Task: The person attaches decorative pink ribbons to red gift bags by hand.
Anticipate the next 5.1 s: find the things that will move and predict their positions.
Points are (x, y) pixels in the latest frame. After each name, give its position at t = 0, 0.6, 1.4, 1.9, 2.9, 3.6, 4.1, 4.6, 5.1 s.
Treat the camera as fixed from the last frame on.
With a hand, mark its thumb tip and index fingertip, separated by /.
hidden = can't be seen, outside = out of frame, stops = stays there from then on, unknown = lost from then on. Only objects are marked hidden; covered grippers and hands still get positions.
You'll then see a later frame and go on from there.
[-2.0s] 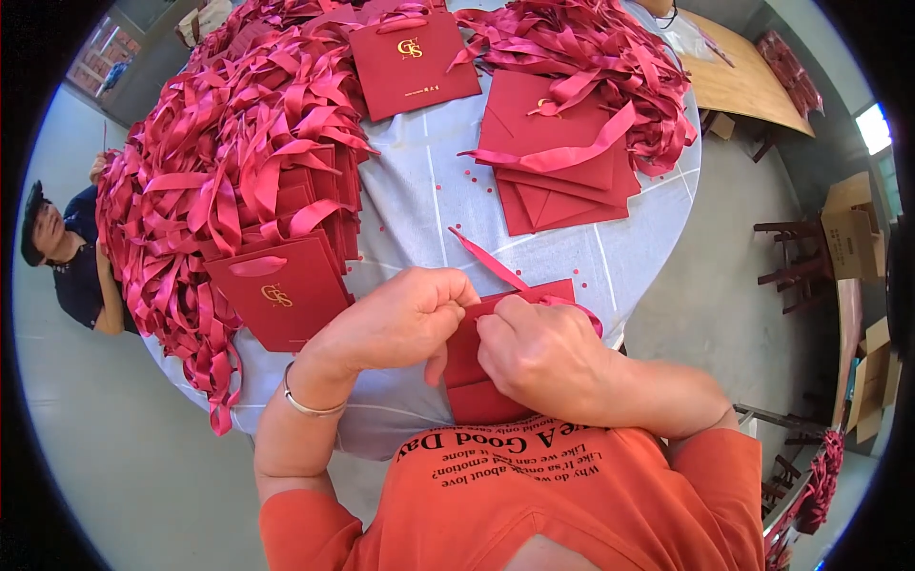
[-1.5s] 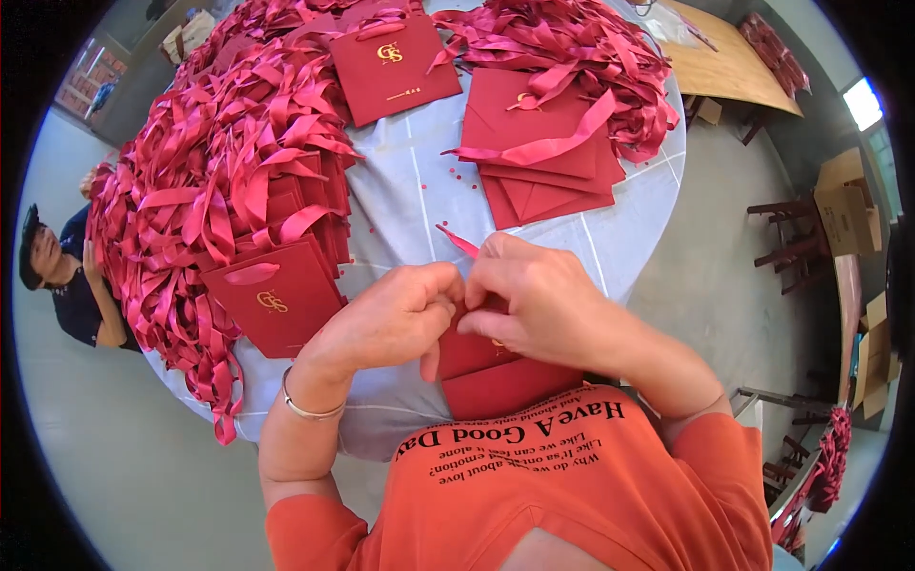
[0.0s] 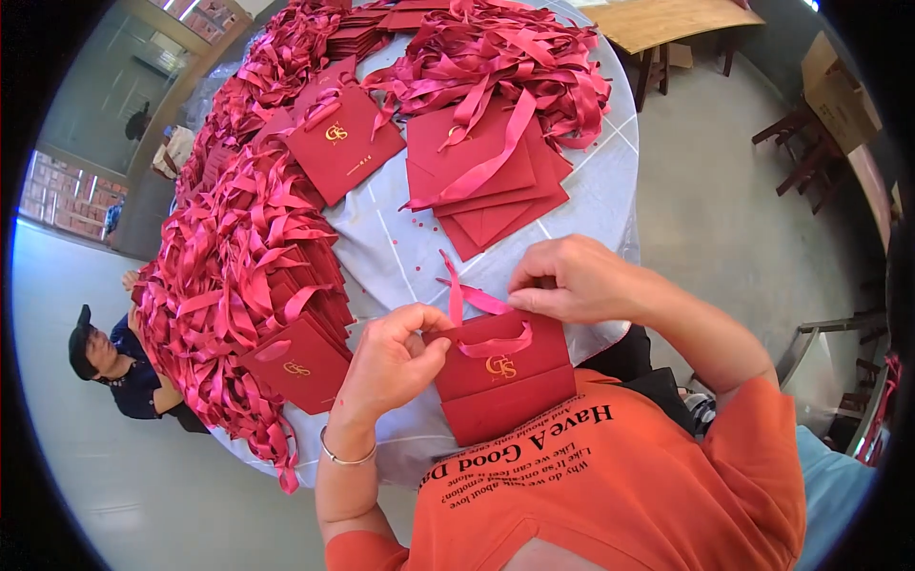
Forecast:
red gift bag with gold logo: (503, 374) (453, 402) (455, 407) (458, 401) (464, 388) (466, 383) (460, 426) (418, 349) (457, 339)
pink satin ribbon: (483, 301) (475, 318) (473, 330) (491, 321) (492, 312) (501, 295) (411, 414) (333, 258) (389, 266)
left hand: (440, 344)/(443, 334) (427, 341)/(440, 337) (422, 341)/(439, 336) (419, 337)/(434, 331) (464, 400)/(426, 347) (477, 407)/(428, 347) (543, 471)/(442, 355) (372, 357)/(379, 321) (430, 338)/(402, 319)
right hand: (520, 299)/(521, 289) (520, 300)/(516, 289) (495, 311)/(479, 303) (534, 303)/(521, 295) (519, 293)/(514, 291) (520, 258)/(522, 259) (411, 393)/(414, 385) (335, 221)/(340, 174) (510, 327)/(496, 292)

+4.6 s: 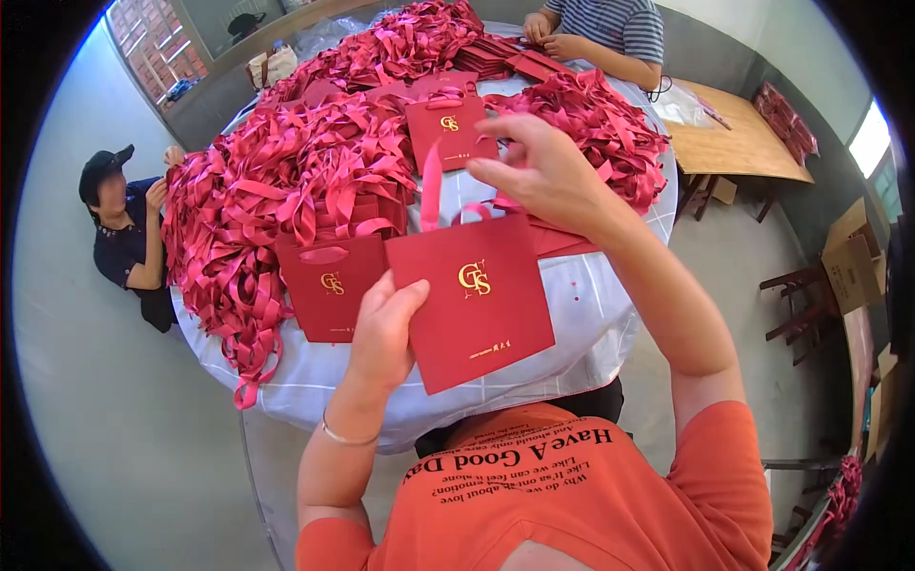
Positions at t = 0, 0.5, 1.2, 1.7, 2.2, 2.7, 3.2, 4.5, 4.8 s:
red gift bag with gold logo: (470, 303) (491, 317) (494, 331) (493, 336) (491, 334) (490, 333) (489, 332) (497, 343) (501, 338)
pink satin ribbon: (440, 200) (462, 237) (464, 242) (469, 249) stops
pink satin ribbon: (560, 200) (560, 200) (587, 189) (585, 200) (584, 220) (588, 241) (585, 245) (588, 244) (594, 226)
left hand: (431, 292)/(447, 268) (468, 308)/(454, 282) (489, 297)/(480, 271) (493, 301)/(483, 285) (483, 289)/(488, 294) (482, 290)/(489, 293) (492, 292)/(490, 298) (490, 297)/(496, 290) (500, 297)/(491, 284)
right hand: (474, 169)/(481, 144) (536, 325)/(536, 293) (501, 220)/(509, 214) (512, 244)/(517, 231) (532, 275)/(528, 260) (526, 306)/(527, 289) (530, 307)/(526, 290) (511, 294)/(516, 277) (515, 281)/(515, 271)

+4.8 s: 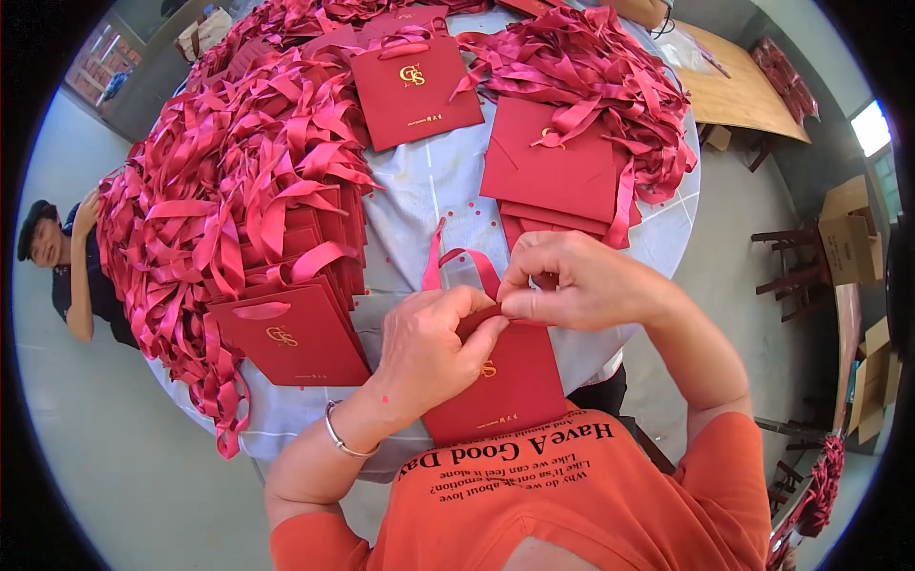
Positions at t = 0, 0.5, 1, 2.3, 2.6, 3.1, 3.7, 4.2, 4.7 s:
pink satin ribbon: (455, 257) (445, 269) (443, 278) (430, 273) (430, 274) (426, 270) (428, 262) (427, 257) (425, 270)
pink satin ribbon: (618, 231) (585, 309) (548, 311) (520, 302) (520, 303) (498, 314) (479, 302) (417, 344) (462, 275)
left hand: (494, 324)/(482, 308) (509, 340)/(491, 338) (502, 346)/(493, 340) (494, 334)/(485, 320) (496, 336)/(487, 322) (490, 327)/(480, 316) (485, 328)/(483, 313) (486, 332)/(487, 313) (486, 322)/(485, 313)
right hand: (514, 310)/(513, 291) (503, 328)/(528, 324) (485, 266)/(493, 270) (461, 225)/(457, 202) (454, 226)/(452, 199) (507, 305)/(532, 294) (487, 324)/(486, 304) (439, 360)/(426, 341) (451, 288)/(454, 270)

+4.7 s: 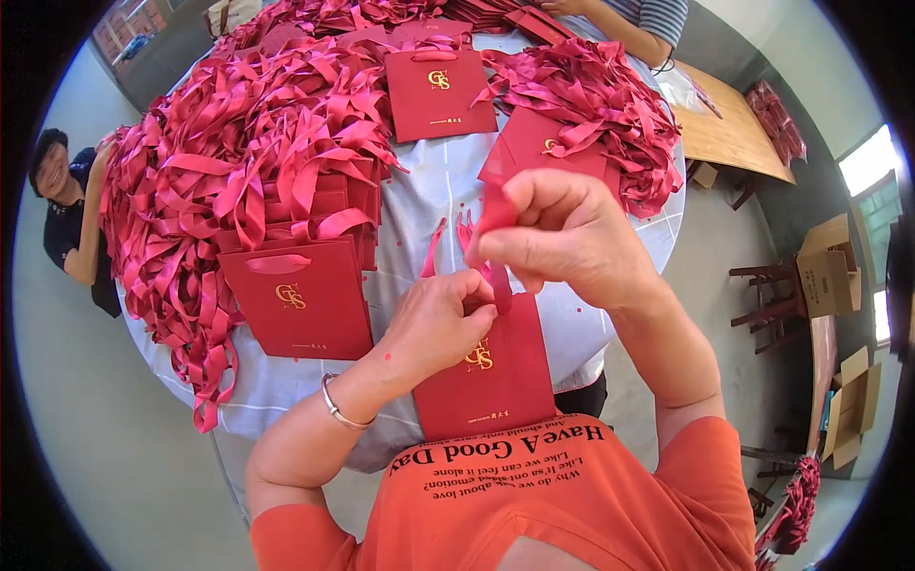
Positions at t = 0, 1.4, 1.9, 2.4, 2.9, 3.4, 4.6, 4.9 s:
red gift bag with gold logo: (483, 371) (495, 357) (493, 365) (492, 364) (488, 366) (489, 367) (508, 362) (510, 367)
pink satin ribbon: (433, 254) (454, 254) (449, 261) (451, 260) (448, 260) (448, 260) (439, 252) (519, 287)
pink satin ribbon: (493, 236) (531, 273) (513, 294) (514, 286) (509, 282) (506, 285) (527, 307) (532, 310)
left hand: (487, 307)/(485, 300) (445, 305)/(456, 305) (450, 314)/(451, 322) (458, 316)/(463, 326) (443, 316)/(461, 321) (444, 317)/(460, 323) (455, 334)/(455, 319) (454, 344)/(444, 325)
right hand: (484, 244)/(485, 232) (575, 247)/(577, 235) (492, 364)/(492, 346) (494, 338)/(497, 324) (488, 328)/(491, 317) (480, 332)/(484, 327) (480, 295)/(461, 289) (480, 324)/(452, 321)

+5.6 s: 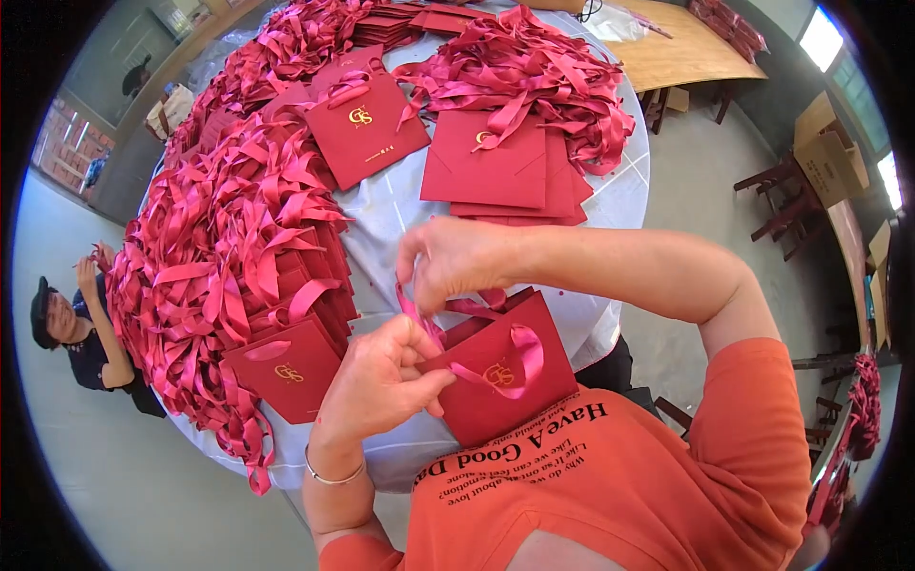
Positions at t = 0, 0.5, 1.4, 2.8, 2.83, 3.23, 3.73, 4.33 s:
pink satin ribbon: (465, 307) (451, 301) (464, 290) (482, 291) (482, 291) (477, 275) (468, 275) (464, 286)
pink satin ribbon: (518, 364) (480, 347) (485, 332) (494, 328) (494, 328) (492, 331) (485, 333) (493, 332)
left hand: (447, 373)/(427, 357) (436, 370)/(422, 356) (459, 350)/(420, 320) (499, 337)/(474, 317) (498, 338)/(474, 316) (498, 343)/(478, 321) (431, 340)/(413, 335) (464, 339)/(460, 333)
right hand: (431, 311)/(409, 286) (440, 237)/(446, 214) (533, 322)/(524, 317) (495, 298)/(512, 301) (495, 296)/(511, 299) (501, 277)/(510, 286) (505, 270)/(512, 279) (490, 282)/(502, 269)

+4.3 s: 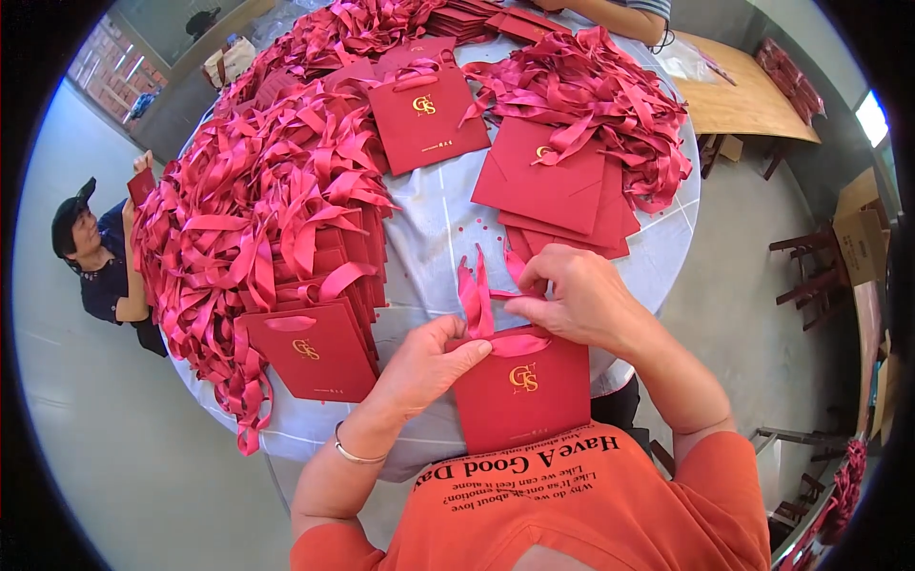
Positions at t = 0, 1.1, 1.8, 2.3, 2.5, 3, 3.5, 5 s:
red gift bag with gold logo: (522, 385) (520, 397) (523, 403) (524, 405) (525, 404) (526, 409) (470, 200) (442, 131)
pink satin ribbon: (496, 295) (462, 317) (457, 318) (447, 311) (453, 311) (458, 334) (422, 114) (414, 102)
pink satin ribbon: (515, 345) (508, 361) (503, 366) (499, 366) (502, 369) (513, 376) (482, 150) (429, 96)
left hand: (486, 347)/(483, 340) (490, 361)/(492, 334) (498, 367)/(495, 350) (502, 367)/(508, 352) (502, 369)/(508, 350) (495, 376)/(505, 346) (431, 307)/(410, 266) (495, 338)/(493, 316)
right hand: (523, 296)/(537, 286) (516, 317)/(529, 313) (484, 330)/(481, 286) (474, 327)/(471, 288) (479, 317)/(478, 281) (563, 327)/(572, 331) (549, 145)/(549, 136) (519, 227)/(506, 164)

